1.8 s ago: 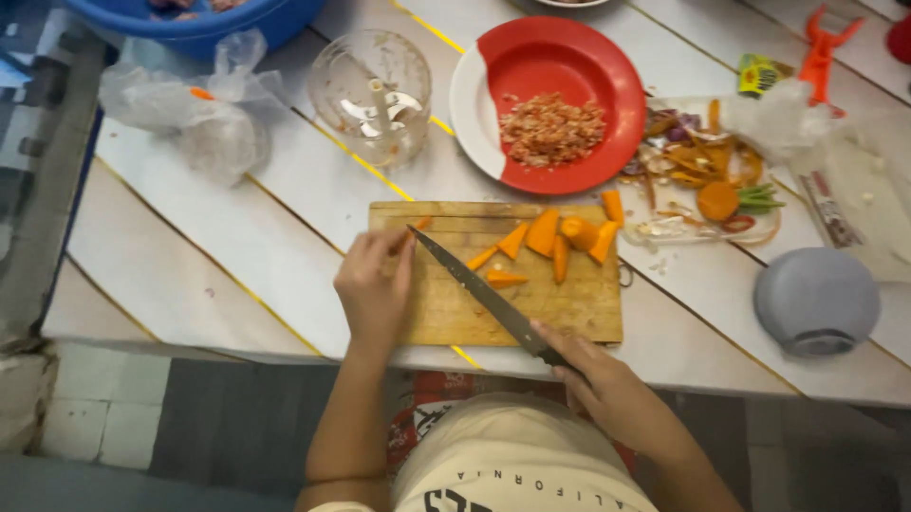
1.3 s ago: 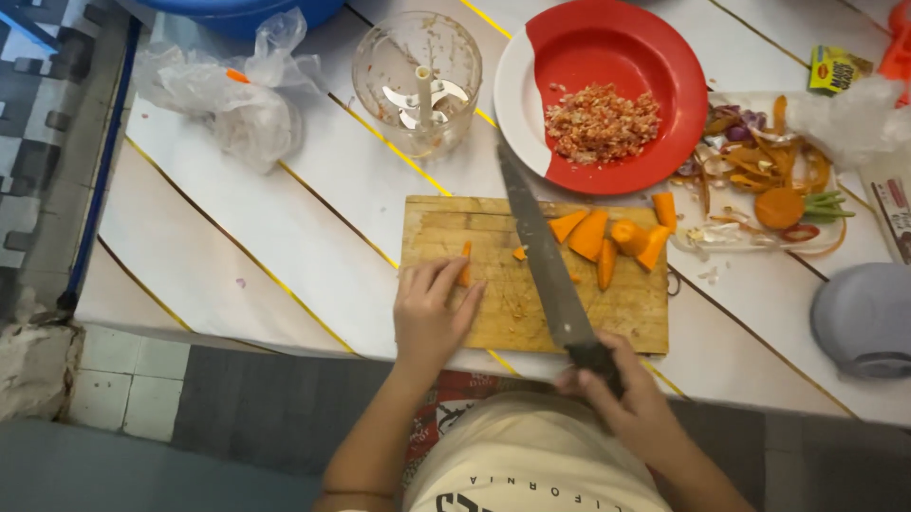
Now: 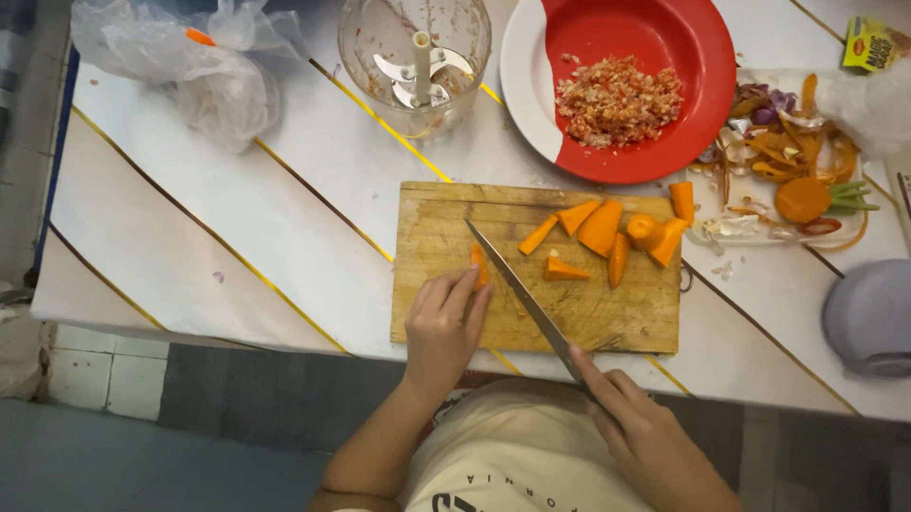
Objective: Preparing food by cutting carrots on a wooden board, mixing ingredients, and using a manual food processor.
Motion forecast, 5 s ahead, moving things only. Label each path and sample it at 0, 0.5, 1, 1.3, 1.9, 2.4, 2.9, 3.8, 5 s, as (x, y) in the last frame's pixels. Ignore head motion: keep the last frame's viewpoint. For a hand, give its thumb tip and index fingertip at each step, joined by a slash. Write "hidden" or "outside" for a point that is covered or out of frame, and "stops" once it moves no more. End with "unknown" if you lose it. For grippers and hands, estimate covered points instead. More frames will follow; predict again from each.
large kitchen knife with black handle: (548, 327) (553, 335) (512, 284) (564, 332) (517, 295) (534, 315) (495, 275) (491, 269) (510, 296)
right hand: (589, 414)/(573, 349) (605, 425)/(587, 360) (565, 373)/(530, 309) (606, 425)/(593, 357) (586, 401)/(540, 325) (580, 407)/(557, 341) (548, 359)/(511, 296) (540, 353)/(510, 292) (561, 387)/(534, 321)

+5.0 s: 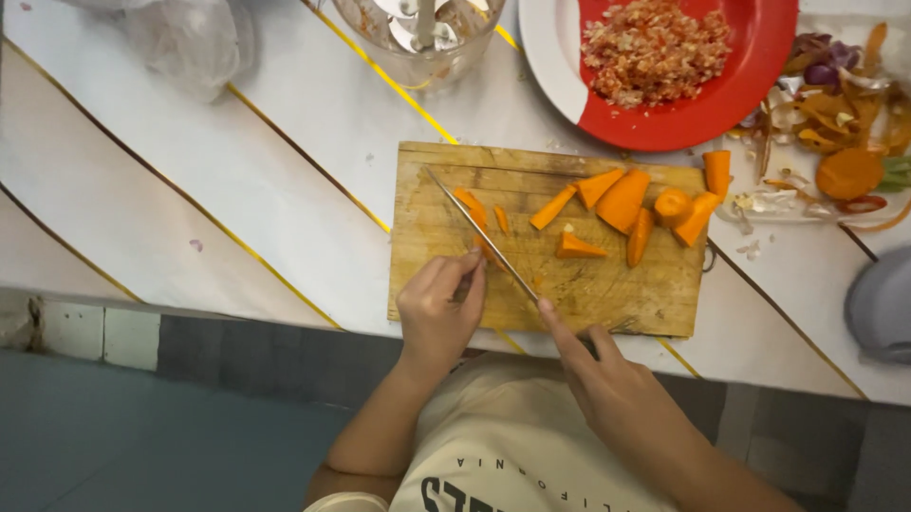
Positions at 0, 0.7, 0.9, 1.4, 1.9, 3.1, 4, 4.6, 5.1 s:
large kitchen knife with black handle: (518, 279) (520, 284) (483, 242) (513, 275) (491, 257) (593, 264) (610, 263) (634, 274) (657, 287)
short thin carrot piece: (481, 245) (482, 229) (482, 230) (482, 234) (484, 234) (479, 210) hidden hidden outside
left hand: (481, 258)/(480, 261) (477, 249)/(479, 260) (481, 253)/(479, 264) (477, 255)/(478, 261) (474, 253)/(477, 257) (497, 262)/(518, 222) (482, 256)/(485, 249) (492, 244)/(488, 246) outside
right hand: (569, 378)/(544, 308) (582, 378)/(545, 310) (552, 333)/(507, 274) (572, 370)/(540, 308) (562, 350)/(516, 283) (625, 357)/(624, 278) (639, 369)/(646, 292) (651, 364)/(666, 289) (673, 381)/(687, 297)

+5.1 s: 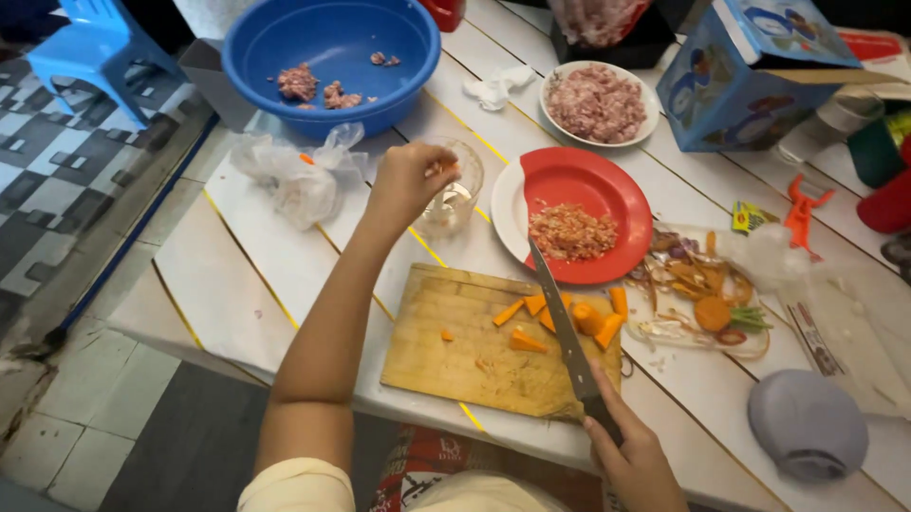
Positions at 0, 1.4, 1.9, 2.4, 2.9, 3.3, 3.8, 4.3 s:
large kitchen knife with black handle: (571, 348) (561, 352) (523, 367) (534, 372) (563, 388) (531, 427) (500, 356) (486, 339)
short thin carrot piece: (436, 168) (437, 224) stops
long narrow carrot stick: (508, 311) (508, 311) (481, 328) (472, 316) (478, 330) (403, 293) (464, 335) (466, 333)
left hand: (456, 174)/(456, 162) (462, 320)/(463, 313) (484, 338)/(478, 316) (469, 322)/(463, 320) (468, 339)/(469, 324) (404, 299)/(405, 281) (463, 338)/(461, 334) (462, 334)/(462, 330)
right hand: (587, 419)/(592, 359) (577, 418)/(583, 365) (547, 438)/(540, 381) (558, 446)/(557, 390) (590, 462)/(587, 402) (584, 495)/(558, 438) (525, 408)/(513, 358) (525, 407)/(498, 350)

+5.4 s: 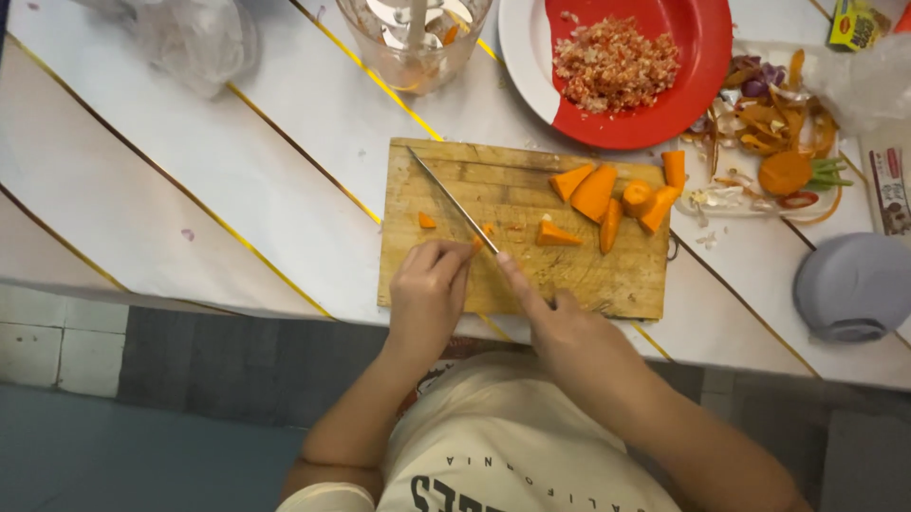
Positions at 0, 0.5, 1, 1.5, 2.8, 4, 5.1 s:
large kitchen knife with black handle: (487, 240) (483, 238) (481, 241) (480, 247) (466, 246) (464, 256) (476, 275)
left hand: (466, 259)/(474, 254) (465, 261)/(471, 257) (463, 260)/(470, 259) (465, 265)/(469, 265) (459, 267)/(460, 270) (461, 268)/(445, 284) (461, 269)/(448, 290)
right hand: (539, 323)/(504, 262) (539, 327)/(498, 260) (527, 328)/(497, 264) (527, 333)/(491, 268) (511, 336)/(479, 270) (506, 347)/(478, 279) (515, 356)/(488, 298)

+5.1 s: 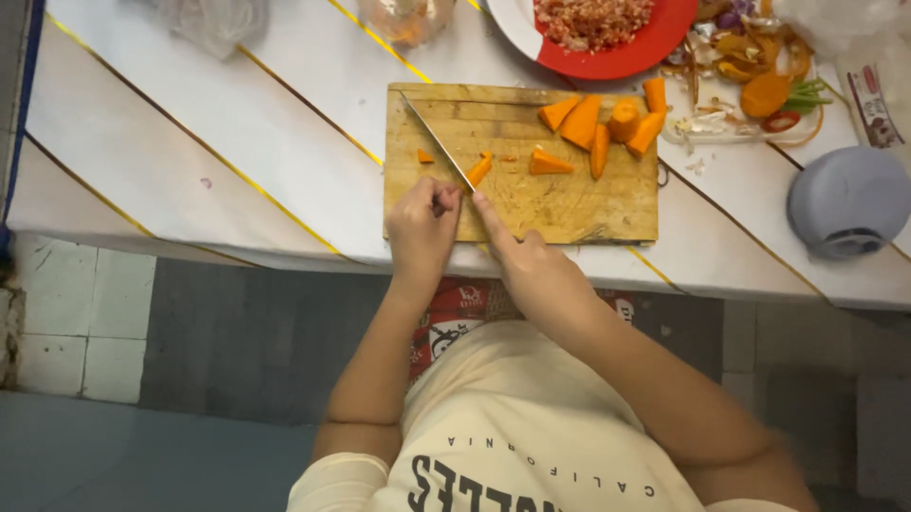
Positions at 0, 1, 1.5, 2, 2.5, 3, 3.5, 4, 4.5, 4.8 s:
large kitchen knife with black handle: (468, 183) (537, 167) (535, 174) (536, 163) (526, 156) (511, 153) (498, 149) (497, 141) stops
long narrow carrot stick: (478, 171) (487, 168) (500, 163) (502, 157) (504, 163) (500, 164) (498, 164) (492, 166) (494, 164) (489, 158)
left hand: (457, 192)/(445, 208) (493, 191)/(489, 146) (506, 185)/(500, 155) (497, 174)/(505, 161) (489, 173)/(500, 163) (491, 171)/(493, 164) (484, 176)/(491, 169) (485, 177)/(485, 170) (487, 171)/(478, 168) (484, 170)/(469, 164)
right hand: (512, 262)/(481, 204) (562, 250)/(553, 182) (564, 245)/(550, 178) (567, 231)/(548, 169) (561, 232)/(541, 169) (548, 233)/(521, 172) (531, 236)/(507, 172) (531, 220)/(510, 156) (528, 224)/(506, 153) (524, 213)/(503, 148)

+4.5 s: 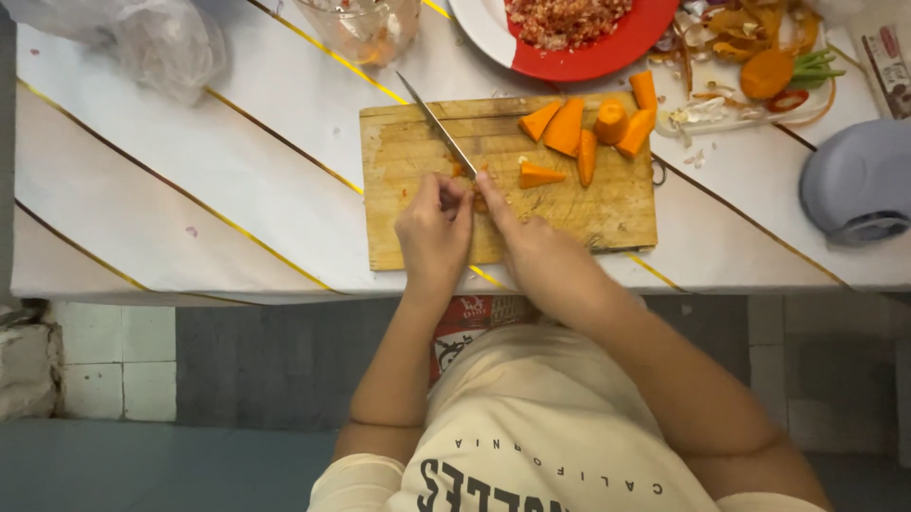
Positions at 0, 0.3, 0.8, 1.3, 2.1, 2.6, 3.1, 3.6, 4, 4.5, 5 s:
large kitchen knife with black handle: (470, 166) (465, 166) (474, 175) (470, 170) (519, 181) (542, 171) (519, 175) (504, 161) (481, 151) (529, 123) (557, 130)
long narrow carrot stick: (473, 189) (466, 183) (468, 184) (468, 181) (471, 170) (472, 158) (473, 143) (462, 160) (456, 170) (475, 171) hidden
left hand: (466, 195)/(456, 196) (464, 194)/(446, 193) (467, 194)/(448, 191) (467, 192)/(451, 186) (495, 191)/(460, 136) (501, 181)/(505, 168) (500, 150)/(480, 102) (481, 144)/(483, 116) (451, 143)/(468, 130) (500, 195)/(478, 143) (486, 173)/(477, 174)
right hand: (513, 249)/(482, 179) (506, 241)/(477, 176) (517, 239)/(485, 176) (516, 241)/(485, 177) (551, 229)/(527, 170) (577, 240)/(557, 159) (557, 241)/(538, 172) (534, 223)/(519, 155) (518, 218)/(504, 151) (547, 195)/(549, 123) (568, 205)/(576, 129)

